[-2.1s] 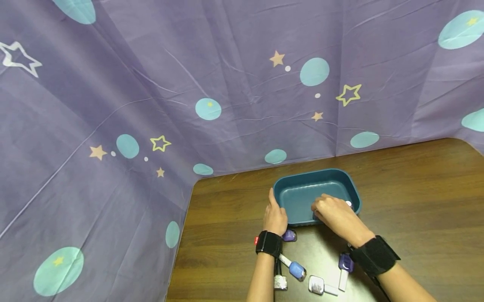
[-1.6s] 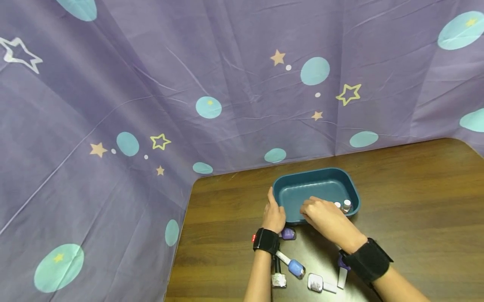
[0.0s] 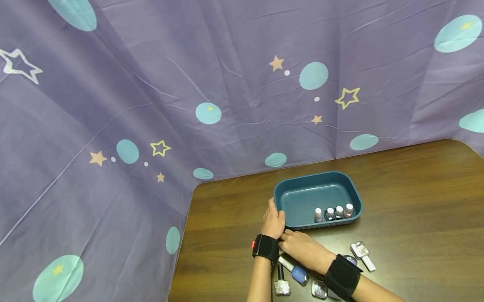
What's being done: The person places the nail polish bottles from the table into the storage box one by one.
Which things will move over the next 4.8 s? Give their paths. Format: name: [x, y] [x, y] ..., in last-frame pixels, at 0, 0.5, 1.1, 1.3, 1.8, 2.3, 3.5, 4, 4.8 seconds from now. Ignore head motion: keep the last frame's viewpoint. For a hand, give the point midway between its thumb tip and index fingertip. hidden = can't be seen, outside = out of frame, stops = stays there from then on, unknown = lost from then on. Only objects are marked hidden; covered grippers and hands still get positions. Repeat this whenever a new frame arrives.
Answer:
purple nail polish bottle with white cap: hidden [285, 252] [289, 247] [292, 241] [297, 232] hidden hidden hidden [310, 216]
right hand: [277, 248] [280, 250] [287, 247] [290, 242] [298, 233] [301, 223] [303, 219] [303, 219] [290, 230]

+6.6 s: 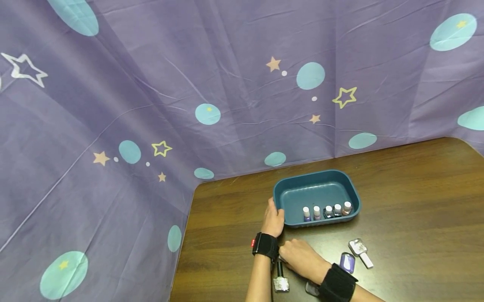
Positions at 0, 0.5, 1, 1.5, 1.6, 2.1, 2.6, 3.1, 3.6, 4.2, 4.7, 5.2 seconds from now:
blue nail polish bottle with white cap: [282, 258] [283, 253] [284, 242] [285, 232] [285, 228] [287, 219] [289, 216] [292, 218] [295, 219] stops
right hand: [281, 260] [285, 257] [283, 242] [282, 232] [281, 228] [282, 221] [285, 218] [288, 219] [290, 218] [291, 217] [281, 238] [277, 262]

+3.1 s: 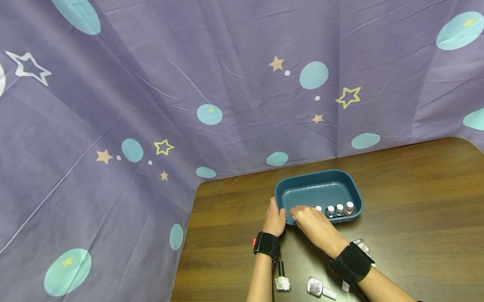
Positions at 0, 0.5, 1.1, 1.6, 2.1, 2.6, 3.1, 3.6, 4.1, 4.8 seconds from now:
glitter nail polish bottle with black cap: [282, 279] [282, 279] [282, 279] [282, 279] [282, 279] [283, 281] [287, 280] [294, 270] [296, 250] [293, 217]
right hand: [290, 219] [292, 218] [293, 217] [283, 238] [279, 262] [277, 268] [277, 267] [285, 258] [288, 243] [283, 217]

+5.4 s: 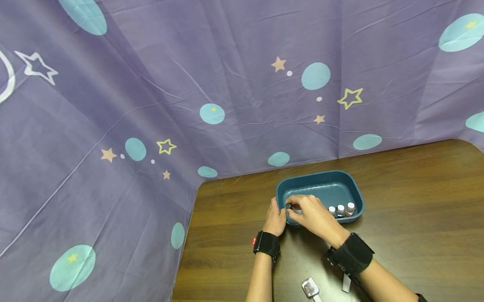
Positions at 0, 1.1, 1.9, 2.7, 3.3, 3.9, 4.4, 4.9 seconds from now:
mauve nail polish bottle with white cap: [312, 290] [312, 290] [312, 290] [312, 290] [310, 290] [303, 279] [303, 277] [311, 269]
right hand: [281, 208] [287, 213] [286, 225] [295, 282] [305, 284] [296, 273] [297, 272] [306, 264]

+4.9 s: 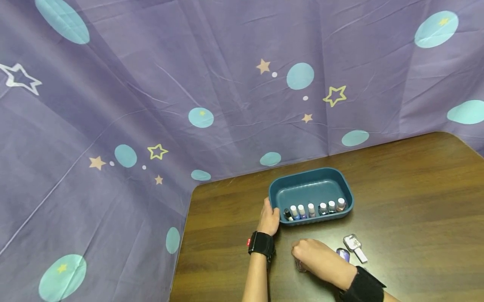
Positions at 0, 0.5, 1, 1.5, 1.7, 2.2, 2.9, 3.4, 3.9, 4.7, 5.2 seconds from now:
mauve nail polish bottle with white cap: [301, 265] [309, 250] [318, 234] [328, 220] [330, 216] [338, 206] [344, 197] [347, 194] [347, 192] [344, 194] [340, 194]
right hand: [298, 261] [303, 246] [311, 231] [319, 221] [321, 217] [331, 207] [337, 198] [339, 193] [339, 192] [337, 192] [334, 193]

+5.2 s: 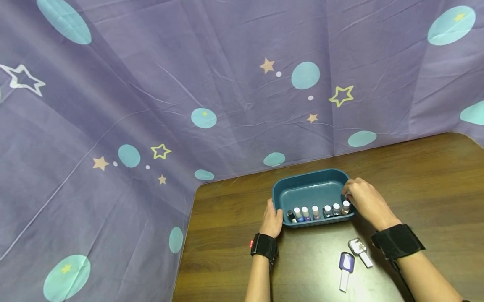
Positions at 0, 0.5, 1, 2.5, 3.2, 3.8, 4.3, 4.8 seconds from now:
glitter nail polish bottle with white cap: [359, 251] [359, 251] [359, 251] [359, 250] [356, 248] [358, 246] [360, 241] [358, 226]
right hand: [340, 195] [341, 196] [345, 205] [350, 249] [353, 249] [355, 245] [353, 239] [351, 226]

